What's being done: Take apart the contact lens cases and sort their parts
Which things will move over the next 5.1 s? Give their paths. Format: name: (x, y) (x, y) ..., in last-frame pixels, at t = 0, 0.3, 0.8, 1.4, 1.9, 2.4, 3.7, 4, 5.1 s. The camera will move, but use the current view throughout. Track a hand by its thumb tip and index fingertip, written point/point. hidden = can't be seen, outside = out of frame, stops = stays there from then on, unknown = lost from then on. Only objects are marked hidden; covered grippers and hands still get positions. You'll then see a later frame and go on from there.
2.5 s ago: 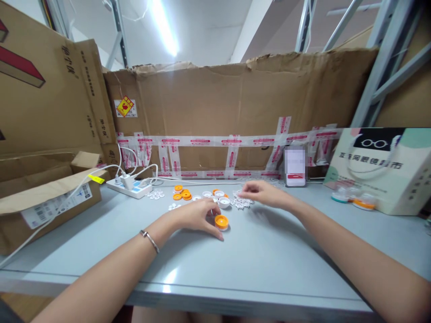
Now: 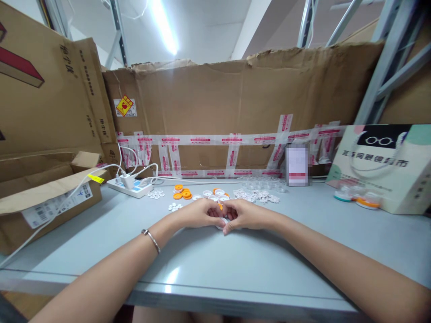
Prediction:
left hand: (227, 226)/(222, 222) (226, 233)/(224, 222) (225, 227)/(223, 221) (224, 229)/(219, 217) (221, 227)/(215, 224) (221, 229)/(214, 224) (219, 228)/(213, 225) (217, 227)/(213, 225) (174, 205)/(176, 207)

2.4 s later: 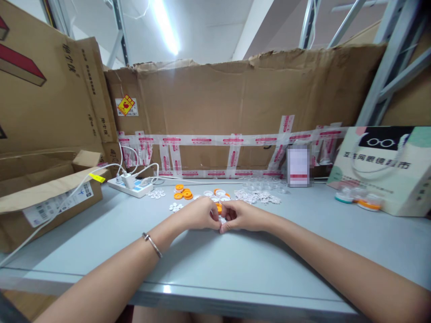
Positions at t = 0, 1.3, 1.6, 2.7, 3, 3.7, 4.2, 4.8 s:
left hand: (223, 229)/(216, 225) (220, 229)/(214, 226) (219, 227)/(214, 226) (175, 205)/(177, 207) unknown
right hand: (221, 234)/(228, 219) (220, 230)/(225, 219) (221, 230)/(225, 219) (220, 231)/(222, 220) stops

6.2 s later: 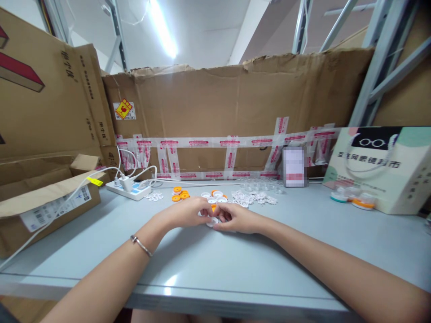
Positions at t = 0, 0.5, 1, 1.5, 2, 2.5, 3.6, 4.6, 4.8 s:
white round gear housing: (212, 222) (214, 222) (214, 221) (213, 221) (214, 220) (215, 220) (212, 220) (214, 213) (213, 208)
left hand: (210, 221)/(213, 221) (212, 219)/(213, 219) (210, 218)/(209, 218) (208, 219)/(205, 225) (209, 218)/(211, 221) (211, 218)/(210, 218) (202, 210)/(204, 212) (152, 198)/(154, 201) (186, 192)/(187, 193)
right hand: (214, 228)/(216, 221) (215, 227)/(219, 221) (216, 227)/(219, 221) (214, 228)/(216, 221) (213, 227)/(220, 221) (213, 227)/(219, 220) (214, 226)/(218, 220) (215, 221)/(217, 213) (216, 214)/(217, 208)

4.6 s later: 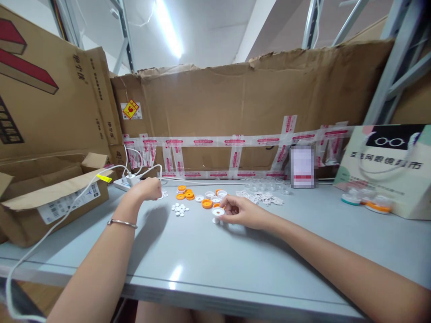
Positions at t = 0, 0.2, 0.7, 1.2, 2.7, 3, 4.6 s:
white round gear housing: (218, 212) (217, 207) (218, 201) (179, 195) stops
small white gear: (216, 221) (216, 221) (216, 221) (216, 221) (213, 217) (203, 202) hidden
left hand: (157, 196)/(159, 199) (190, 191)/(191, 191) (211, 203)/(212, 206) (176, 190)/(177, 192) (210, 222)/(215, 222) (202, 205)/(205, 204) (191, 191)/(187, 186)
right hand: (219, 220)/(221, 212) (220, 213)/(221, 207) (220, 209)/(219, 203) (228, 198)/(227, 197) (287, 182)/(292, 184) (310, 180)/(325, 176) unknown

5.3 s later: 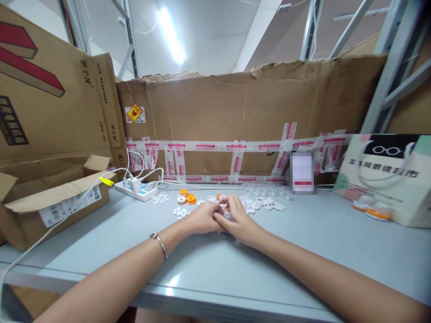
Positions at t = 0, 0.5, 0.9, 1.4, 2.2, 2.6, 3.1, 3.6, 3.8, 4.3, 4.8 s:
teal and white lens case: (227, 218) (229, 222) (229, 231) stops
clear plastic cap: (228, 214) (229, 216) (249, 184) (280, 193) hidden hidden hidden hidden hidden hidden hidden
white lens basket holder: hidden hidden (230, 223) (229, 223) (229, 223) (229, 222) (237, 194) (234, 195) (230, 197) (229, 199) (226, 203)
left hand: (227, 230)/(223, 224) (232, 236)/(224, 229) (235, 240)/(224, 227) (233, 240)/(225, 228) (233, 240)/(225, 229) (235, 241)/(227, 230) (230, 240)/(227, 232) (235, 217)/(234, 210) (231, 204)/(234, 202) (229, 202)/(232, 198) (225, 205)/(231, 204)
right hand: (218, 214)/(219, 208) (221, 221)/(226, 222) (251, 181)/(256, 178) (277, 196)/(282, 191) (262, 182)/(272, 181) (229, 234)/(234, 227) (237, 195)/(234, 197) (234, 199)/(235, 193) (231, 202)/(234, 195) (228, 202)/(228, 204) (228, 200)/(221, 206)

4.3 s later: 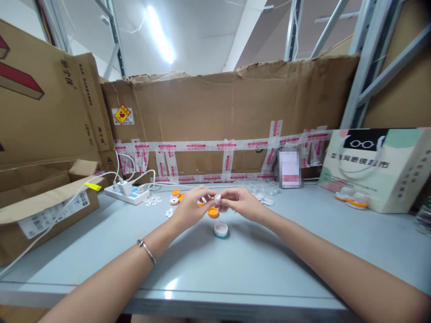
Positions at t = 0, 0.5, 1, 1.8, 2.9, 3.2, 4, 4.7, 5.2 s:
white lens basket holder: (218, 198) (215, 202) (216, 201) (217, 200) (234, 186) (219, 199) (219, 200) (220, 200) (219, 191)
left hand: (217, 202)/(221, 197) (214, 205)/(220, 203) (214, 204)/(217, 207) (214, 200)/(217, 199) (228, 191)/(232, 186) (214, 203)/(216, 204) (213, 202)/(215, 203) (214, 203)/(216, 204) (218, 195)/(220, 191)
right hand: (216, 202)/(217, 203) (216, 199)/(210, 206) (214, 203)/(213, 209) (221, 201)/(219, 203) (235, 185)/(236, 187) (218, 198)/(219, 201) (219, 197)/(216, 200) (220, 196)/(217, 200) (233, 196)/(233, 199)

